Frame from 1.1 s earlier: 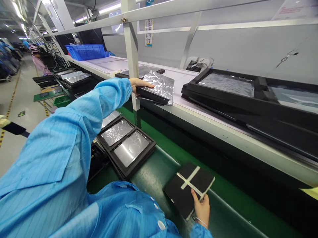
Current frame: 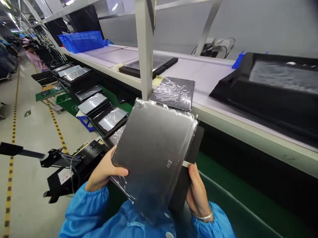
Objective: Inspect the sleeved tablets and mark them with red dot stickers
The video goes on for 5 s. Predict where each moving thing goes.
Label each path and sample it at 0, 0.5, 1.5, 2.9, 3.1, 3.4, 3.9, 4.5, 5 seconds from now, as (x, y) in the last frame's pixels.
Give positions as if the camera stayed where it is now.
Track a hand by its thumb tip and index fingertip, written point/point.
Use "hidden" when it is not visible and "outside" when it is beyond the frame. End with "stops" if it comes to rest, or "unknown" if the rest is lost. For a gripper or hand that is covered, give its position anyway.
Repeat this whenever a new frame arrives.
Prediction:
gray tablet in clear sleeve: (153, 157) (137, 157) (143, 149) (149, 152) (150, 152) (152, 157) (152, 157) hidden hidden
gray tablet in clear sleeve: (174, 93) (174, 93) (174, 93) (174, 93) (174, 93) (174, 93) (176, 90) (144, 150) (143, 151)
left hand: (131, 168)/(130, 144) (127, 171)/(123, 161) (137, 144)/(137, 139) (140, 157)/(133, 147) (140, 157)/(134, 146) (156, 146)/(153, 137) (164, 94)/(163, 94) (126, 151)/(127, 150) (131, 156)/(124, 153)
right hand: (188, 161)/(182, 152) (154, 160)/(154, 158) (152, 153)/(154, 150) (156, 143)/(159, 137) (157, 148)/(160, 139) (166, 179)/(167, 168) (178, 195)/(176, 185) stops

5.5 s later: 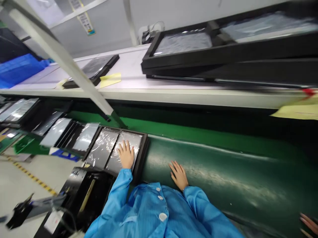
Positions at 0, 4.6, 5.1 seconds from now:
sleeved tablet with mountain wallpaper: hidden (181, 169) (198, 169)
left hand: (131, 147)/(125, 141) (174, 168)/(169, 164) (208, 206)/(218, 206)
right hand: (173, 173)/(168, 165) (195, 164)/(196, 163) unknown

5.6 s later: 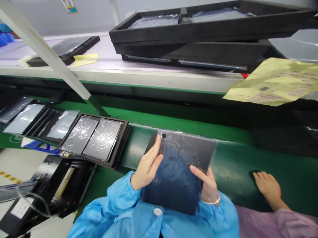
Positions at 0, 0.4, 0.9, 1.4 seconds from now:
sleeved tablet with mountain wallpaper: (180, 171) (189, 175) (191, 165) (175, 177)
left hand: (160, 155)/(161, 135) (162, 167)/(184, 158) (165, 164)/(160, 135) (152, 163)/(157, 160)
right hand: (188, 166)/(190, 161) (195, 173)/(197, 163) (187, 171)/(188, 169) (184, 181)/(176, 169)

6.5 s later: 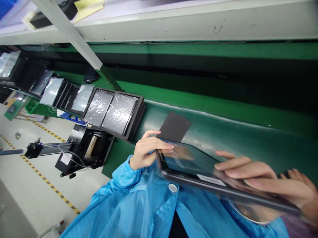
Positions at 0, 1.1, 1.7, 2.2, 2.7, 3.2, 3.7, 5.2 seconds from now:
sleeved tablet with mountain wallpaper: (204, 172) (179, 148) (180, 159) (179, 163) (179, 159) (179, 156) (178, 154) (176, 155)
left hand: (163, 150)/(173, 151) (161, 133)/(173, 142) (159, 133)/(158, 133) (157, 133)/(159, 132) (157, 135)/(157, 132) (158, 136)/(157, 130) stops
right hand: (246, 182)/(242, 182) (197, 210)/(199, 188) (218, 192)/(207, 146) (205, 200)/(219, 152) (205, 183)/(215, 150) (217, 183)/(218, 156) (217, 182)/(210, 153) (213, 184)/(206, 149)

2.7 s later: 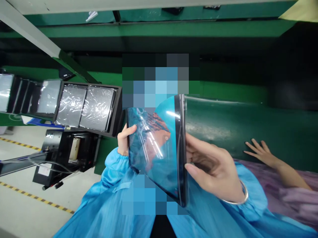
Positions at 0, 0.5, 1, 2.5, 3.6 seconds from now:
left hand: (136, 125)/(136, 122) (135, 127)/(135, 120) (136, 127)/(135, 120) (137, 128)/(136, 121) (139, 131)/(136, 124)
right hand: (180, 164)/(185, 130) (190, 162)/(189, 135) (190, 161)/(184, 134) (189, 162)/(181, 131) (198, 170)/(196, 140)

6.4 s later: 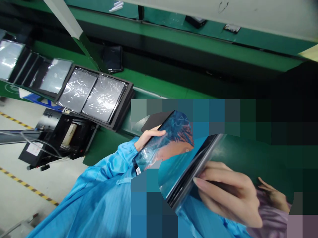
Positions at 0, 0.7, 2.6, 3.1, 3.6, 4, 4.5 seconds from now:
sleeved tablet with mountain wallpaper: (174, 152) (156, 119) hidden hidden hidden hidden hidden
sleeved tablet with dark screen: (113, 59) (113, 59) hidden hidden (159, 101) (164, 105) (167, 111)
left hand: (166, 133)/(175, 125) (156, 112)/(155, 108) unknown
right hand: (191, 177)/(196, 177) (182, 141)/(178, 139) unknown

